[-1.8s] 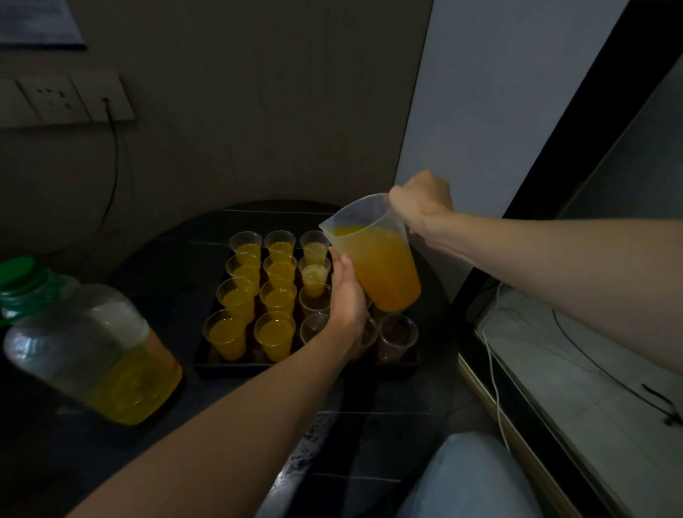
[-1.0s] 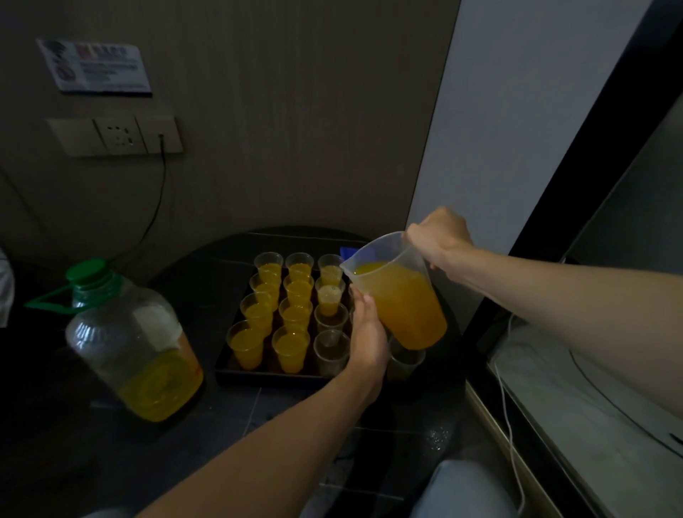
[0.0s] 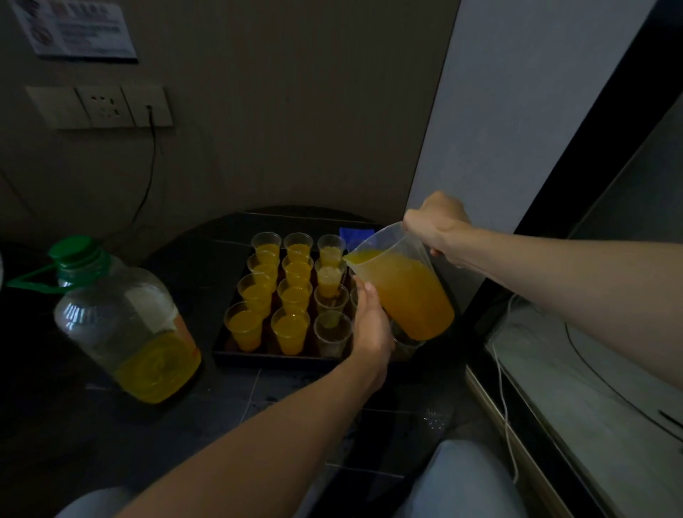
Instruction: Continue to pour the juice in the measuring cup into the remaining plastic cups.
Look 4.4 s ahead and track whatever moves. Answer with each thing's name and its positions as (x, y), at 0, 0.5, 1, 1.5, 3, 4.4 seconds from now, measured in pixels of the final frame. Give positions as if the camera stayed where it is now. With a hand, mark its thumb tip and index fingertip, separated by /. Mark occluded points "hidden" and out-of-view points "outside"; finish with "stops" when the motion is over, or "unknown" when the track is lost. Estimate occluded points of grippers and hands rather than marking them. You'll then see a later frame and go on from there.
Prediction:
left hand: (371, 279)/(356, 271) (371, 279)/(358, 272) (370, 281)/(359, 272) (369, 284)/(359, 275) (374, 283)/(367, 279) (364, 284)/(367, 286)

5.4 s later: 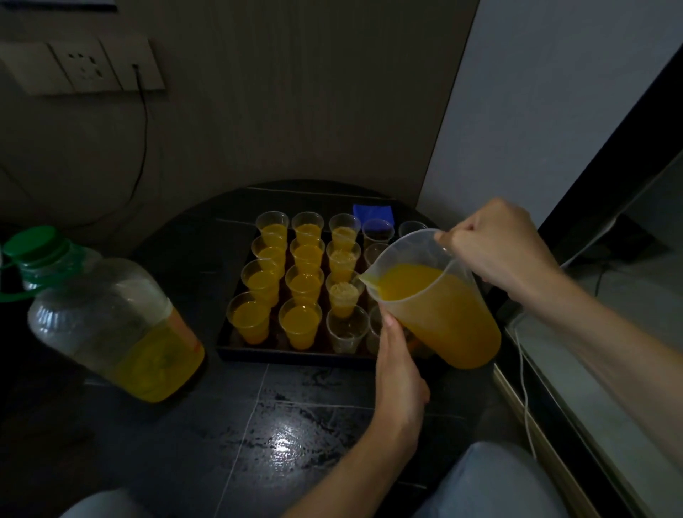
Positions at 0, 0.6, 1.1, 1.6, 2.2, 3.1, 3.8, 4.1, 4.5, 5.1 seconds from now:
translucent plastic measuring cup: (433, 297) (440, 312) (439, 317) (441, 319) (438, 312) (445, 316) (443, 315) (442, 317) (440, 310) (452, 241)
left hand: (393, 309)/(397, 297) (398, 325)/(406, 315) (397, 332)/(400, 315) (402, 335)/(400, 317) (400, 325)/(402, 309) (400, 330)/(411, 316) (401, 328)/(400, 313) (394, 331)/(402, 316) (397, 323)/(398, 302) (417, 245)/(411, 233)
right hand: (442, 237)/(462, 261) (435, 255)/(454, 276) (429, 258)/(439, 277) (430, 264)/(446, 282) (433, 253)/(446, 272) (434, 252)/(444, 264) (431, 249)/(444, 261) (427, 248)/(440, 258) (440, 243)/(462, 262) (476, 183)/(501, 202)

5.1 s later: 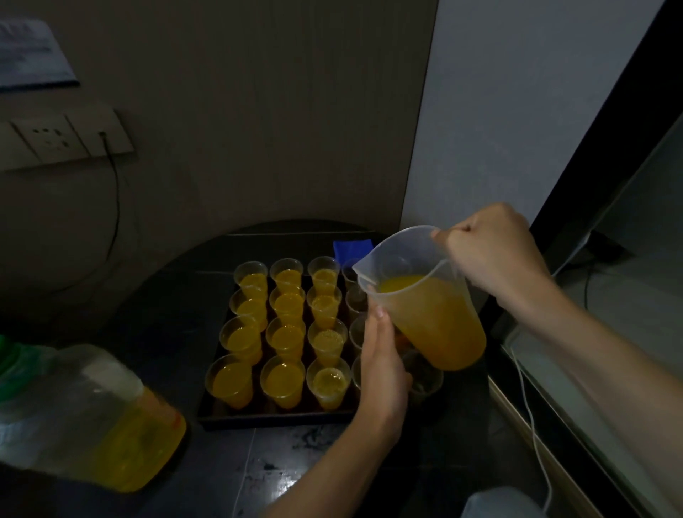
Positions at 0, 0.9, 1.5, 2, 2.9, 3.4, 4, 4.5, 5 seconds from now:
translucent plastic measuring cup: (423, 296) (421, 252) (422, 256) (423, 259) (424, 261) (424, 260) (425, 262) stops
left hand: (387, 306)/(384, 285) (390, 256)/(397, 258) (391, 258)/(396, 263) (391, 261)/(398, 267) (391, 264)/(399, 269) (387, 261)/(398, 267) (386, 263)/(397, 268) stops
right hand: (440, 235)/(465, 256) (430, 199)/(441, 201) (421, 199)/(430, 202) (422, 200)/(429, 206) (420, 202)/(429, 206) (417, 199)/(429, 202) (412, 200)/(424, 203) (407, 199)/(421, 200) (405, 202)/(421, 205)

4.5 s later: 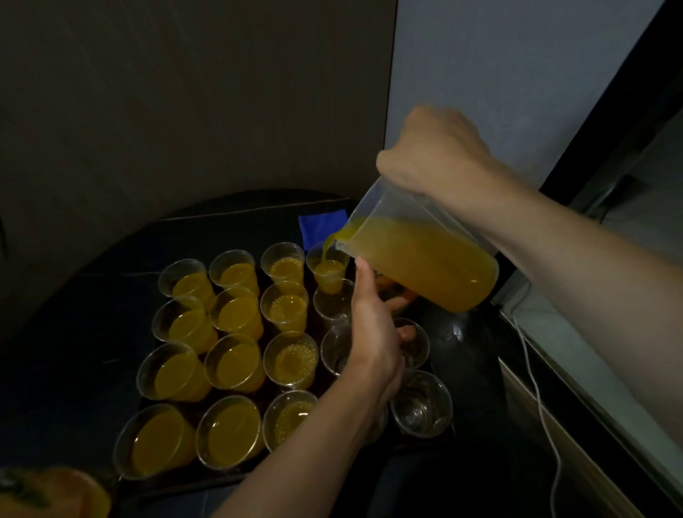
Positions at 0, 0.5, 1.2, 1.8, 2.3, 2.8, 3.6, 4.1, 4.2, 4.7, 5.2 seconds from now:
translucent plastic measuring cup: (416, 247) (419, 253) (426, 265) (440, 295) (440, 301) (443, 300) (446, 298) (444, 297) (444, 297) (436, 297) (441, 292)
left hand: (361, 254)/(382, 257) (361, 260)/(382, 256) (376, 279)/(388, 262) (382, 304)/(396, 290) (384, 309)/(397, 294) (384, 305)/(400, 293) (382, 304)/(405, 296) (384, 301)/(403, 291) (384, 302)/(401, 291) (380, 302)/(395, 289) (386, 299)/(397, 287)
right hand: (386, 155)/(408, 155) (383, 160)/(409, 163) (434, 170)/(453, 177) (448, 191)/(467, 203) (442, 196)/(454, 216) (436, 193)/(454, 210) (430, 186)/(450, 204) (429, 186)/(446, 203) (425, 184)/(445, 202) (414, 190)/(432, 205) (420, 184)/(437, 197)

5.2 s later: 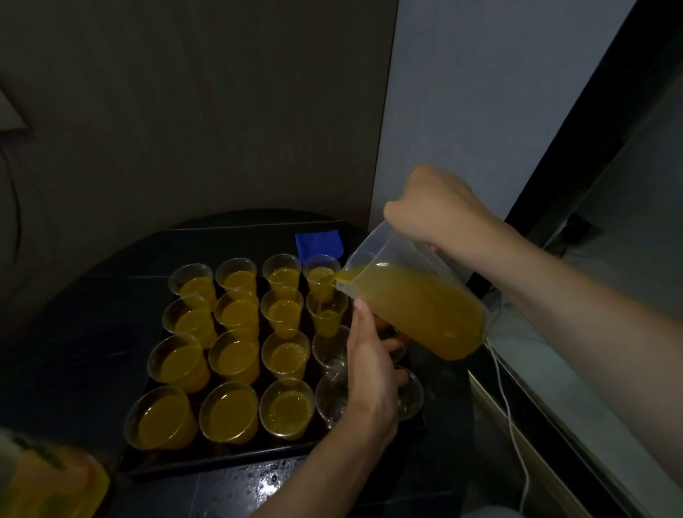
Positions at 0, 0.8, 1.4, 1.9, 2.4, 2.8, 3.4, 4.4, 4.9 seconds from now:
translucent plastic measuring cup: (413, 292) (412, 289) (408, 290) (408, 288) (409, 289) (411, 290) (413, 289) (443, 369) (455, 373)
left hand: (370, 295)/(379, 291) (364, 293)/(378, 288) (361, 294)/(374, 289) (362, 293)/(372, 287) (361, 293)/(372, 292) (361, 295)/(381, 295) (367, 296)/(383, 293) (379, 367)/(395, 364) (388, 368)/(414, 361)
right hand: (399, 207)/(411, 217) (389, 203)/(404, 209) (385, 206)/(399, 212) (386, 203)/(399, 212) (384, 201)/(399, 212) (386, 203)/(400, 210) (411, 209)/(420, 222) (432, 267)/(449, 286) (430, 255)/(454, 271)

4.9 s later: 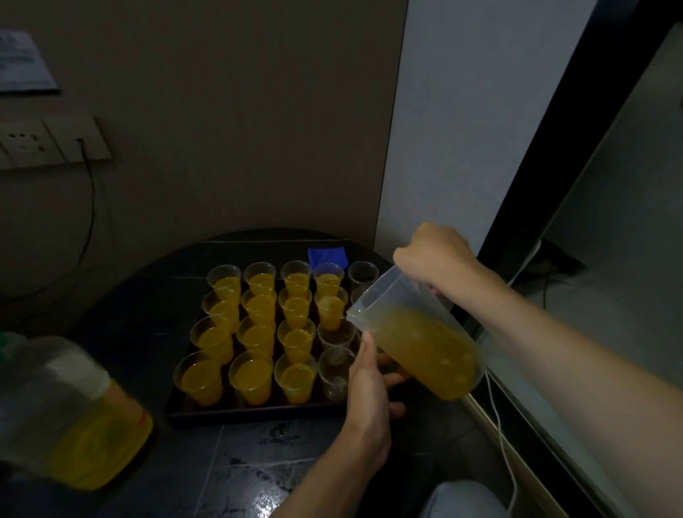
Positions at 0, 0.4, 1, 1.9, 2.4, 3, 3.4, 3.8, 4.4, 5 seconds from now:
translucent plastic measuring cup: (417, 332) (418, 331) (417, 332) (415, 334) (411, 332) (415, 330) (416, 334) (415, 332) (409, 343) (416, 385)
left hand: (370, 327)/(391, 328) (371, 327)/(395, 332) (371, 327)/(398, 327) (369, 327)/(393, 331) (363, 323)/(392, 325) (367, 324)/(393, 325) (367, 328)/(390, 328) (368, 330)/(389, 329) (357, 341)/(390, 348) (357, 380)/(384, 370)
right hand: (402, 250)/(416, 259) (399, 249)/(413, 257) (397, 247)/(412, 255) (393, 251)/(407, 261) (387, 249)/(401, 257) (391, 249)/(404, 257) (389, 253)/(403, 260) (387, 252)/(401, 262) (403, 270)/(415, 278) (385, 292)/(401, 306)

